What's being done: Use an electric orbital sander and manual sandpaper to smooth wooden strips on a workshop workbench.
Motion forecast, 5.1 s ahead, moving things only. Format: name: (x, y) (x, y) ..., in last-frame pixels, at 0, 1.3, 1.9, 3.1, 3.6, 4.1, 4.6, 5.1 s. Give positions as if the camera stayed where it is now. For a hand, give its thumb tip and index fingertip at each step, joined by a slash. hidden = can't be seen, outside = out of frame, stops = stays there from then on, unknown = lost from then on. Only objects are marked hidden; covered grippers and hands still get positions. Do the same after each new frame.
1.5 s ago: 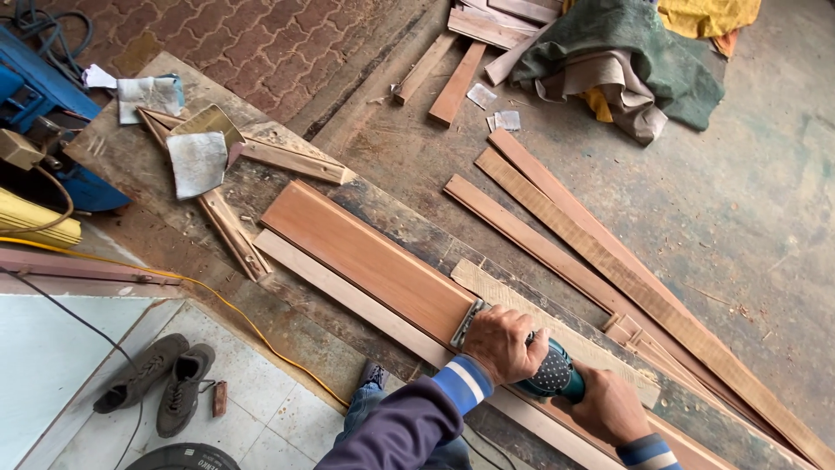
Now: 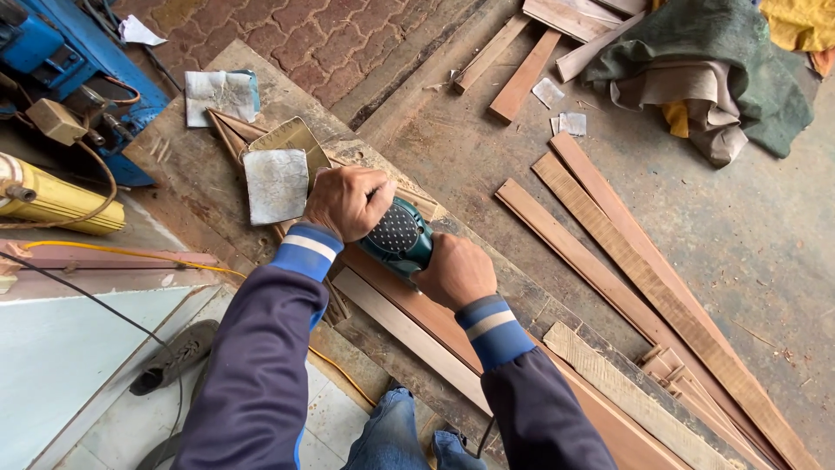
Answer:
teal electric orbital sander: (395, 235) (483, 340) (373, 277) (480, 343) (403, 241) (474, 310) (563, 403) (450, 310)
left hand: (391, 180)/(380, 190) (483, 294)/(468, 300) (365, 228)/(350, 241) (483, 297)/(466, 303) (398, 186)/(389, 196) (473, 260)/(456, 271) (573, 362)/(547, 365) (444, 261)/(430, 272)
right hand: (418, 275)/(433, 256) (492, 375)/(509, 354) (397, 314)/(413, 292) (491, 377)/(506, 354) (424, 282)/(436, 259) (485, 345)/(500, 324) (567, 439)/(582, 418) (459, 344)/(475, 318)

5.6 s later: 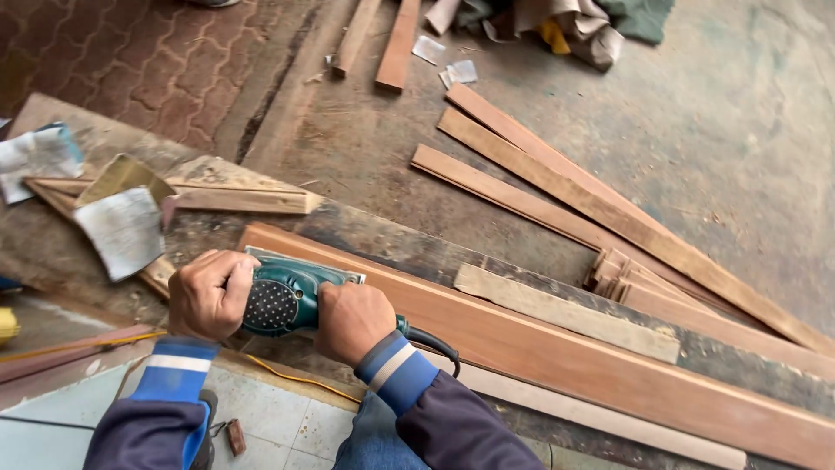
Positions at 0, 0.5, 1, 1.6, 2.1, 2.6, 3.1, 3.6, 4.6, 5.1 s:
teal electric orbital sander: (279, 299) (481, 339) (664, 392) (651, 385) (518, 334) (450, 324) (585, 367) (699, 408) (499, 362) (586, 393)
left hand: (249, 260)/(255, 265) (471, 297)/(460, 309) (679, 355)/(654, 369) (662, 350)/(637, 358) (507, 293)/(493, 302) (436, 284)/(424, 295) (579, 331)/(566, 335) (715, 375)/(688, 386) (485, 314)/(474, 343) (581, 349)/(563, 367)
right hand: (327, 322)/(334, 309) (504, 365)/(512, 345) (670, 415)/(672, 396) (658, 407)/(664, 387) (537, 362)/(539, 338) (477, 347)/(481, 326) (597, 392)/(595, 361) (698, 430)/(694, 399) (522, 380)/(527, 359) (599, 414)/(598, 383)

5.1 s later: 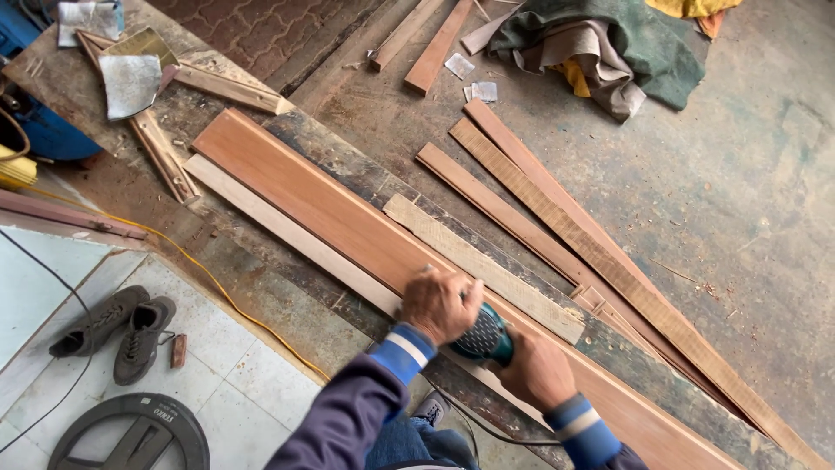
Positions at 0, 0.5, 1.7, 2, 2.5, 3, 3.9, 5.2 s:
teal electric orbital sander: (479, 336) (606, 416) (554, 353) (620, 392) (652, 423) (611, 396) (480, 321) (538, 379)
left hand: (476, 280)/(459, 300) (620, 371)/(590, 383) (559, 300)/(539, 317) (635, 342)/(606, 353) (667, 377)/(637, 379) (623, 346)/(597, 353) (478, 270)/(462, 290) (545, 338)/(520, 348)
right hand: (490, 366)/(501, 341) (611, 452)/(622, 430) (564, 385)/(571, 366) (623, 427)/(632, 407) (649, 454)/(659, 424) (614, 429)/(622, 403) (494, 354)/(500, 328) (554, 413)/(559, 390)

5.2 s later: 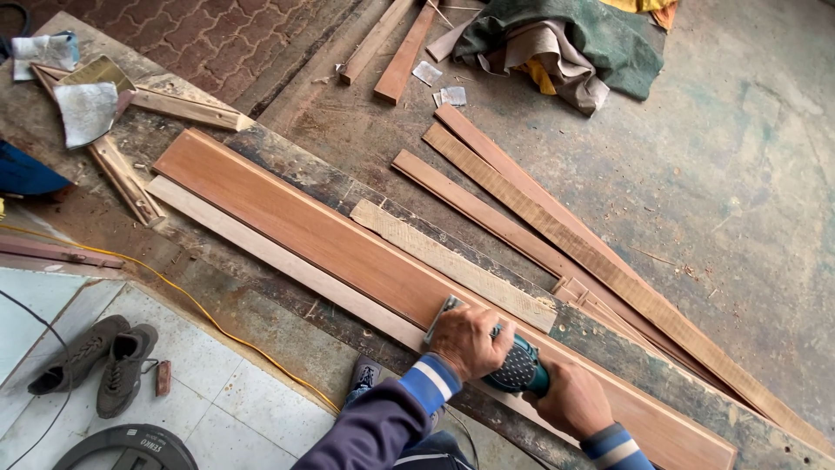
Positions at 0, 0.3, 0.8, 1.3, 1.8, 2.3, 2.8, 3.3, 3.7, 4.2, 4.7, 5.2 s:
teal electric orbital sander: (510, 364) (451, 324) (396, 307) (527, 374) (706, 465) (688, 459) (593, 408) (493, 350) (459, 334) (543, 369) (671, 423) (715, 443)
left hand: (510, 323)/(489, 335) (443, 278)/(429, 294) (387, 264)/(378, 273) (528, 332)/(513, 334) (717, 421)/(684, 431) (705, 423)/(670, 426) (597, 366)/(572, 373) (489, 306)/(472, 318) (456, 291)/(440, 301) (534, 324)/(517, 341) (683, 386)/(649, 389) (732, 410)/(696, 411)
right hand: (529, 396)/(534, 373) (468, 352)/(476, 328) (430, 340)/(427, 321) (555, 405)/(551, 387) outside outside/(708, 465) (607, 435)/(612, 409) (514, 373)/(517, 352) (489, 358)/(491, 340) (558, 396)/(562, 370) (679, 454)/(672, 411) outside/(710, 423)

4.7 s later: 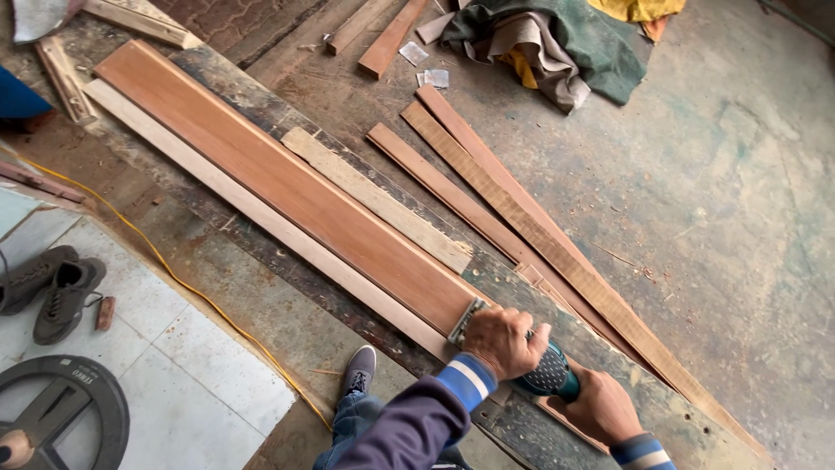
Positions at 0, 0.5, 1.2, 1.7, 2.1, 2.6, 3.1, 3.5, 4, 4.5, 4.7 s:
teal electric orbital sander: (540, 368) (584, 395) (476, 316) (394, 246) (428, 272) (541, 358) (522, 362) (430, 310) (368, 259) (449, 326) (524, 378)
left hand: (548, 324)/(522, 331) (595, 355)/(566, 358) (475, 266)/(457, 280) (389, 197)/(380, 213) (427, 224)/(412, 242) (551, 313)/(525, 321) (530, 319)/(506, 329) (425, 262)/(412, 276) (362, 209)/(353, 224) (447, 278)/(431, 289) (527, 332)/(505, 342)
right hand: (548, 402)/(552, 363) (583, 426)/(592, 382) (487, 349)/(498, 328) (413, 274)/(423, 263) (437, 302)/(453, 287) (546, 394)/(557, 374) (526, 400)/(548, 384) (444, 344)/(458, 321) (390, 289)/(402, 278) (462, 359)/(472, 332) (533, 412)/(543, 383)

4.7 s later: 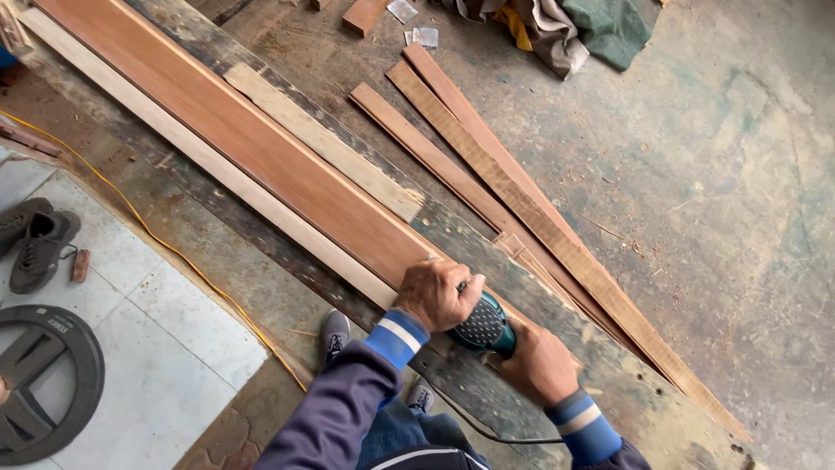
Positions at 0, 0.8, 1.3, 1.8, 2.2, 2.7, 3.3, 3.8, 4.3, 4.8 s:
teal electric orbital sander: (479, 324) (597, 413) (496, 344) (594, 409) (632, 443) (593, 413) (564, 386) (457, 306) (432, 291) (538, 360)
left hand: (481, 276)/(461, 287) (605, 370)/(577, 381) (498, 300)/(480, 313) (601, 363)/(573, 373) (658, 404)/(628, 402) (616, 370)/(588, 371) (587, 347)/(565, 346) (463, 258)/(442, 271) (439, 242)/(421, 253) (554, 315)/(531, 318)
right hand: (488, 359)/(501, 333) (601, 446)/(609, 419) (517, 374)/(523, 357) (600, 443)/(605, 412) outside/(636, 452) (589, 446)/(603, 429) (562, 425)/(577, 402) (464, 341)/(476, 323) (441, 328)/(459, 314) (536, 396)/(549, 358)

